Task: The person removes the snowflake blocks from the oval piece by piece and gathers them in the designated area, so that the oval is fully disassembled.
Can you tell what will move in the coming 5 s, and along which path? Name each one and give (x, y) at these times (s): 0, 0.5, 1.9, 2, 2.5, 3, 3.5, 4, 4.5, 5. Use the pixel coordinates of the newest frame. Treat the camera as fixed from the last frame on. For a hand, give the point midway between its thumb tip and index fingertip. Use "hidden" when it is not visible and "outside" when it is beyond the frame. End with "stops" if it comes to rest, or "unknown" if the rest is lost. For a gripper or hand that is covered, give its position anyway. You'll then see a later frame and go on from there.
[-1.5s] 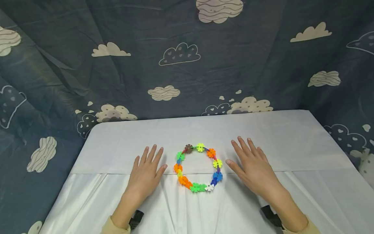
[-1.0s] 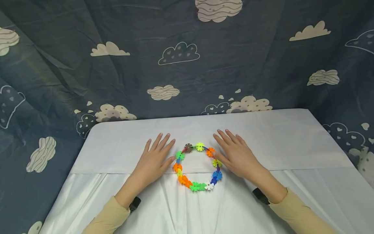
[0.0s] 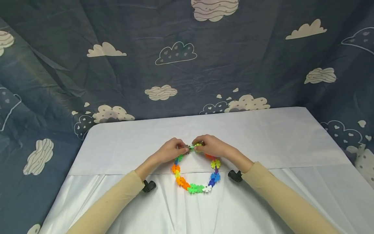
multicolored snowflake block chain: (193, 189) (183, 190) (197, 164) (198, 162) (199, 160) (200, 159) (201, 158) (204, 154) (208, 150) (215, 152)
green snowflake block: (192, 147) (190, 146) (199, 165) (200, 167) (202, 172) (201, 171) (202, 172) (202, 171) (205, 170) (202, 179)
yellow snowflake block: (198, 146) (196, 146) (207, 167) (211, 169) (213, 176) (211, 176) (212, 177) (212, 175) (215, 174) (214, 181)
left hand: (193, 150) (192, 146) (198, 167) (200, 168) (203, 173) (202, 173) (201, 173) (193, 165) (175, 154) (172, 158)
right hand: (199, 147) (196, 146) (204, 167) (205, 169) (203, 176) (202, 175) (201, 177) (204, 176) (208, 174) (207, 183)

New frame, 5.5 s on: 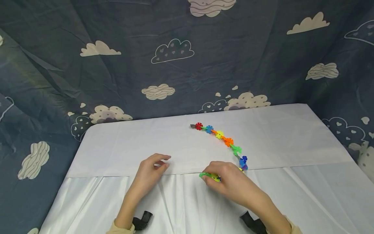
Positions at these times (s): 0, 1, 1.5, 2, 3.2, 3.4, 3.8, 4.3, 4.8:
multicolored snowflake block chain: (237, 150) (248, 147) (248, 149) (246, 150) (246, 153) stops
green snowflake block: (204, 174) (205, 172) (199, 174) (198, 178) (197, 182) (196, 181) (193, 175) (175, 163) (163, 168)
yellow snowflake block: (215, 177) (214, 173) (208, 175) (204, 177) (202, 180) (202, 180) (202, 176) stops
left hand: (175, 161) (194, 171) (202, 176) (203, 180) (201, 181) (199, 181) (199, 175) (181, 163) (168, 161)

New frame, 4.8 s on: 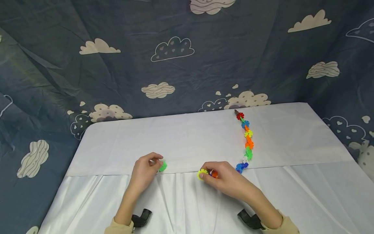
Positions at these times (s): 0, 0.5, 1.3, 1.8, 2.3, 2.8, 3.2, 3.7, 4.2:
yellow snowflake block: (202, 174) (202, 174) (199, 176) (197, 176) (193, 173) (191, 174) (191, 174) (182, 167) (163, 161)
left hand: (168, 160) (171, 159) (199, 176) (201, 181) (197, 176) (200, 178) (200, 177) (190, 169) (168, 159)

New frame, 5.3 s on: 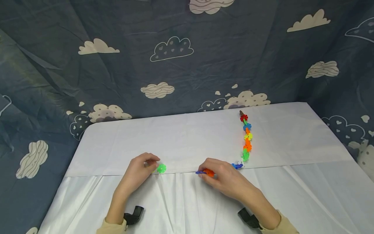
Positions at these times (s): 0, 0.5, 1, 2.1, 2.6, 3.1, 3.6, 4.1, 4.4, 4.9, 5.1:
multicolored snowflake block chain: (246, 155) (245, 156) (244, 158) (242, 167) (243, 168) (244, 167) (245, 167) (244, 167) (244, 169) (240, 170) (238, 168)
dark blue snowflake block: (200, 172) (199, 175) (197, 178) (192, 179) (181, 166) (168, 169) (170, 176) stops
orange snowflake block: (209, 173) (207, 174) (205, 176) (200, 177) (199, 175) (200, 174) (200, 174) (198, 176) (196, 178) (192, 176) (188, 173)
pink snowflake block: hidden hidden hidden (207, 178) (207, 175) (208, 175) (209, 175) (205, 177) (203, 178) (199, 179) (195, 173)
yellow snowflake block: hidden hidden hidden (213, 178) (213, 177) (214, 176) (214, 176) (213, 178) (211, 181) (204, 182) (203, 173)
left hand: (164, 163) (196, 174) (203, 179) (195, 178) (189, 167) (173, 167) (172, 166) (195, 175) (199, 181) (199, 179) (196, 176)
right hand: (204, 175) (204, 176) (200, 179) (202, 182) (203, 178) (203, 177) (205, 177) (203, 177) (202, 182) (199, 175) (200, 175)

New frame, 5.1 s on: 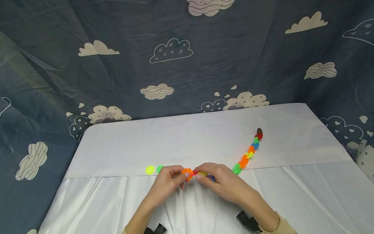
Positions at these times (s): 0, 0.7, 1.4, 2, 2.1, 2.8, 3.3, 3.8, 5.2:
orange snowflake block: (188, 174) (189, 177) (189, 175) (185, 179) (185, 178) (158, 175) (151, 181) stops
pink snowflake block: (195, 174) (197, 177) (196, 175) (193, 179) (193, 178) (195, 173) (195, 174) (195, 173) (193, 181)
yellow snowflake block: (203, 174) (206, 180) (208, 180) (208, 178) (207, 178) (207, 177) (206, 177) (202, 179) (200, 180)
left hand: (195, 177) (196, 178) (196, 177) (192, 182) (190, 179) (165, 172) (156, 174) (169, 169) (197, 180)
right hand: (199, 176) (200, 179) (199, 177) (198, 182) (198, 179) (199, 176) (199, 177) (201, 176) (203, 183)

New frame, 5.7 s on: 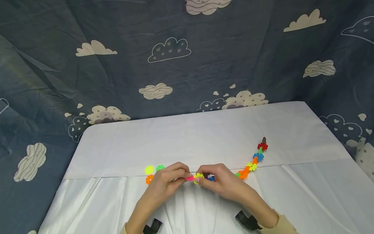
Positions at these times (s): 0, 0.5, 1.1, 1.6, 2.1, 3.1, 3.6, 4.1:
pink snowflake block: (191, 179) (163, 155) (157, 172) (156, 180) stops
yellow snowflake block: (198, 178) (198, 174) (199, 175) (198, 175) (196, 177) (187, 173) stops
left hand: (194, 177) (171, 158) (163, 169) (167, 170) (194, 177) stops

